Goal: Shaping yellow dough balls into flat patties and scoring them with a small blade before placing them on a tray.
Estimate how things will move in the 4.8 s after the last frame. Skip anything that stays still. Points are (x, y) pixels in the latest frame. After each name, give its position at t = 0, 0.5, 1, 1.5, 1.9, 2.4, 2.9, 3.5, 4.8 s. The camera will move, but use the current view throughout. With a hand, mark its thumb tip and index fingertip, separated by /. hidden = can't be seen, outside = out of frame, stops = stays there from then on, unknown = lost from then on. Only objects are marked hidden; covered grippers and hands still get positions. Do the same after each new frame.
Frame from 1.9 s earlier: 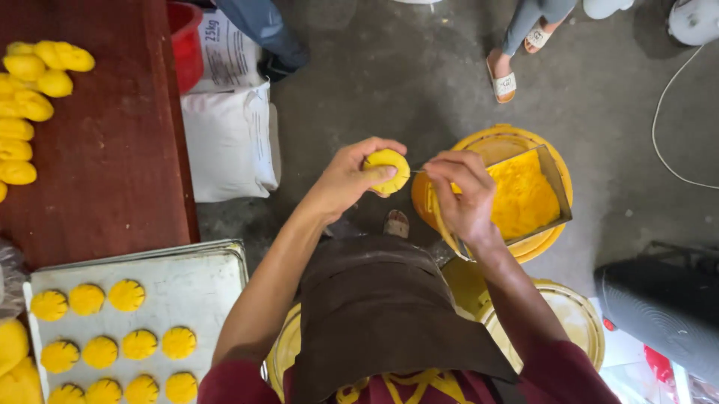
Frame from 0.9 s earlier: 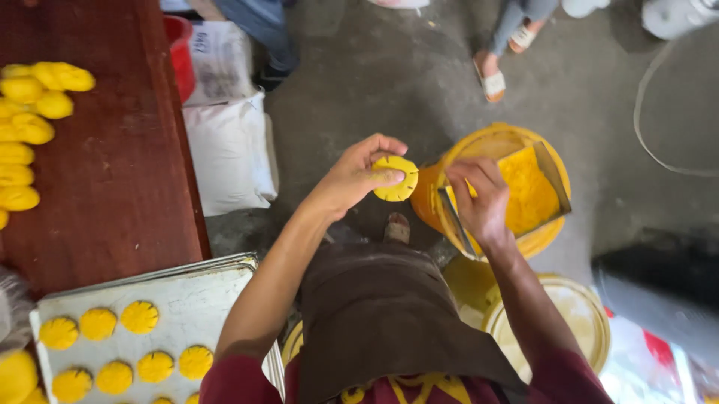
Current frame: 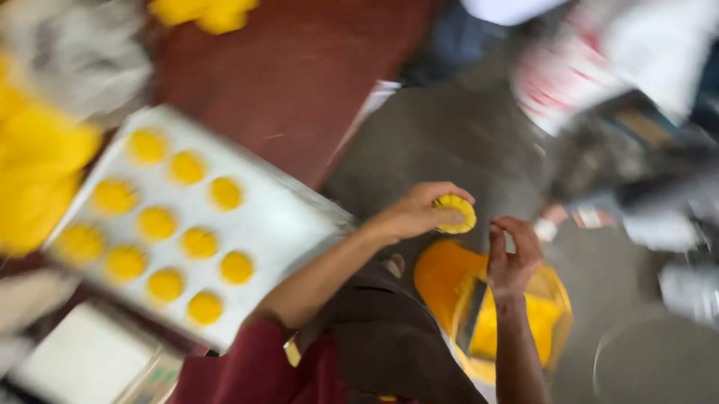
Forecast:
scored yellow dough patty: (454, 213) (276, 187) (436, 208) (496, 343) (460, 376) (534, 395) (504, 321) (516, 319) (521, 326)
small metal blade: (491, 224) (296, 107) hidden hidden hidden hidden hidden hidden hidden
left hand: (457, 218)/(468, 202) (258, 185)/(265, 168) (429, 200)/(430, 190) (510, 324)/(506, 316) (513, 345)/(531, 336) (483, 351)/(497, 349) (492, 322)/(500, 314) (512, 338)/(519, 326) (520, 316)/(514, 312)
right hand: (494, 224)/(494, 220) (312, 114)/(315, 114) (455, 221)/(457, 212) (509, 350)/(502, 343) (468, 382)/(463, 378) (536, 400)/(542, 400) (486, 325)/(501, 324) (497, 311)/(511, 314) (498, 341)/(499, 339)

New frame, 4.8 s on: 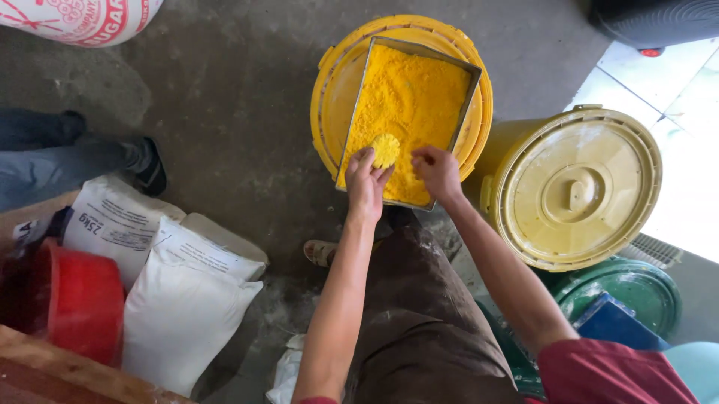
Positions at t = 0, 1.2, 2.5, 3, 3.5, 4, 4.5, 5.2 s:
scored yellow dough patty: (384, 150) (403, 157) (416, 169) (431, 158) (400, 174) (410, 192) (384, 187) (233, 353)
left hand: (369, 152)/(371, 147) (399, 148)/(398, 139) (412, 162)/(415, 148) (399, 151)/(401, 141) (375, 161)/(393, 155) (409, 194)/(412, 169) (350, 182)/(376, 166) (220, 364)/(223, 334)
right hand: (416, 162)/(414, 155) (413, 160)/(420, 134) (425, 160)/(419, 149) (440, 156)/(438, 137) (454, 160)/(457, 136) (441, 185)/(430, 163) (406, 162)/(396, 152) (220, 349)/(224, 340)

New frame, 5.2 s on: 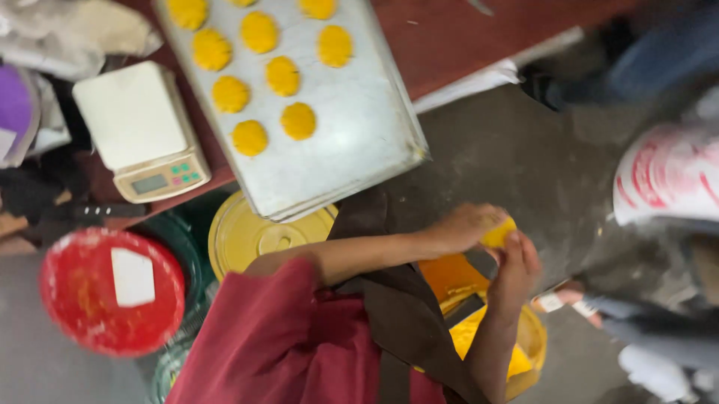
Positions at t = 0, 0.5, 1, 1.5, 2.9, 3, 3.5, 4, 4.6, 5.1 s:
scored yellow dough patty: (498, 231) (360, 105) (355, 90) stops
round yellow dough piece: hidden hidden hidden hidden hidden hidden hidden outside (440, 95) (449, 16)
left hand: (501, 220)/(506, 220) (341, 110)/(349, 104) (341, 112)/(338, 102) (289, 134)/(271, 113) (562, 283)/(574, 275) (567, 303)/(585, 297) (642, 53)/(657, 25) outside (421, 90)/(425, 76) (441, 36)/outside
right hand: (516, 237)/(509, 229) (370, 95)/(371, 91) (364, 85)/(362, 67) (301, 119)/(291, 97) (701, 331)/(711, 309) (700, 350)/(714, 327) (522, 282)/(529, 282) (566, 109)/(573, 98) (466, 59)/(479, 7) (477, 28)/outside

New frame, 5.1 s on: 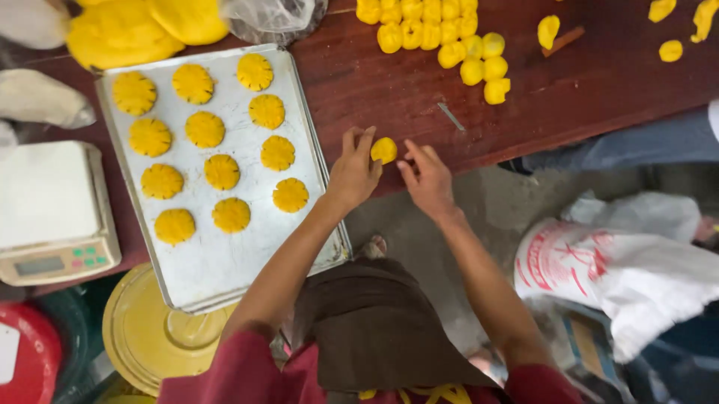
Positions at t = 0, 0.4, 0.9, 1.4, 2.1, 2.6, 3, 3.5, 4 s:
round yellow dough piece: (383, 150) (386, 148) (393, 136) (387, 135) (394, 146) (392, 151) (396, 138) (380, 133) (396, 141)
left hand: (376, 160)/(372, 129) (384, 153)/(389, 137) (378, 146)/(385, 125) (379, 146)/(385, 128) (387, 147)/(393, 133) (382, 143)/(386, 136) (387, 139)/(391, 129) (348, 144)/(352, 129) (391, 142)/(387, 124)
right hand: (405, 161)/(412, 138) (390, 155)/(392, 133) (401, 149)/(401, 128) (395, 143)/(395, 133) (398, 153)/(401, 135) (396, 152)/(399, 145) (399, 142)/(402, 134) (364, 84)/(388, 49) (471, 113)/(464, 97)

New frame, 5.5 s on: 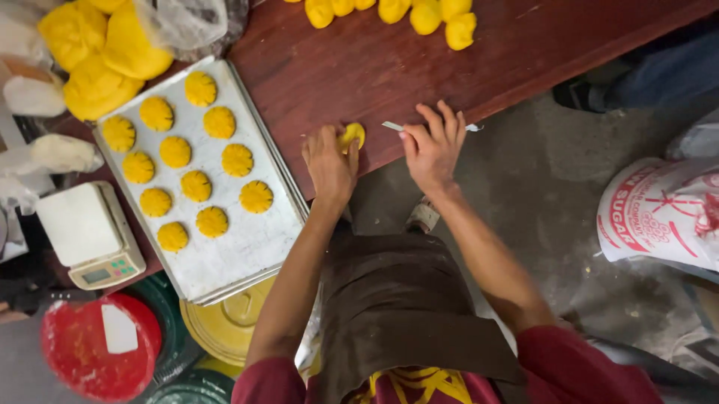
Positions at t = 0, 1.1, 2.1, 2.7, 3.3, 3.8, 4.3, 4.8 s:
small metal blade: (395, 127) (402, 157) (442, 293) (477, 345) (469, 360) (458, 360) (463, 367) (433, 356)
round yellow dough piece: (352, 138) (334, 182) (413, 280) (450, 281) (456, 325) (442, 308) (441, 345) (424, 326)
left hand: (355, 140)/(340, 126) (326, 168)/(342, 167) (421, 276)/(426, 269) (451, 285)/(465, 273) (460, 336)/(476, 314) (444, 318)/(465, 305) (444, 358)/(465, 338) (427, 340)/(455, 324)
right hand: (402, 134)/(407, 127) (421, 178)/(416, 169) (442, 309)/(447, 302) (475, 353)/(483, 349) (475, 368)/(479, 375) (460, 367)/(466, 371) (463, 375)/(466, 380) (439, 368)/(439, 371)

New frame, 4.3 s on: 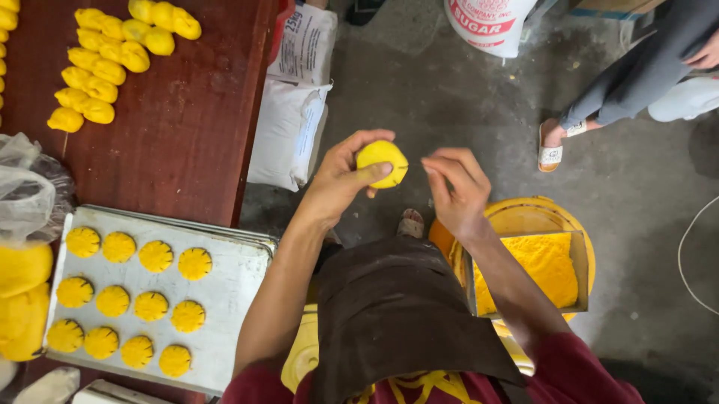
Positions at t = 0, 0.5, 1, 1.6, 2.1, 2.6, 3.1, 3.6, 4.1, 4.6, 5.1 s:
small metal blade: (421, 164) (386, 177) (416, 173) (408, 170) (415, 176) (425, 162) (417, 185) (452, 172) (437, 148) (392, 151) (441, 157)
round yellow dough piece: (382, 164) (364, 170) (370, 170) (359, 168) (370, 171) (400, 168) (352, 158) (368, 142) (400, 116) (376, 141) (408, 150)
left hand: (391, 167)/(392, 143) (371, 173)/(376, 144) (377, 167)/(385, 151) (365, 168)/(371, 152) (378, 165)/(382, 147) (408, 168)/(414, 141) (357, 154)/(367, 142) (373, 141)/(376, 127) (398, 112)/(408, 91) (381, 138)/(391, 119) (418, 151)/(422, 127)
right hand: (429, 169)/(427, 164) (399, 178)/(394, 175) (425, 173)/(424, 170) (417, 174)/(414, 170) (427, 177)/(423, 172) (442, 167)/(436, 163) (427, 197)/(424, 186) (451, 182)/(453, 176) (443, 151)/(444, 143) (406, 158)/(400, 150) (456, 161)/(454, 155)

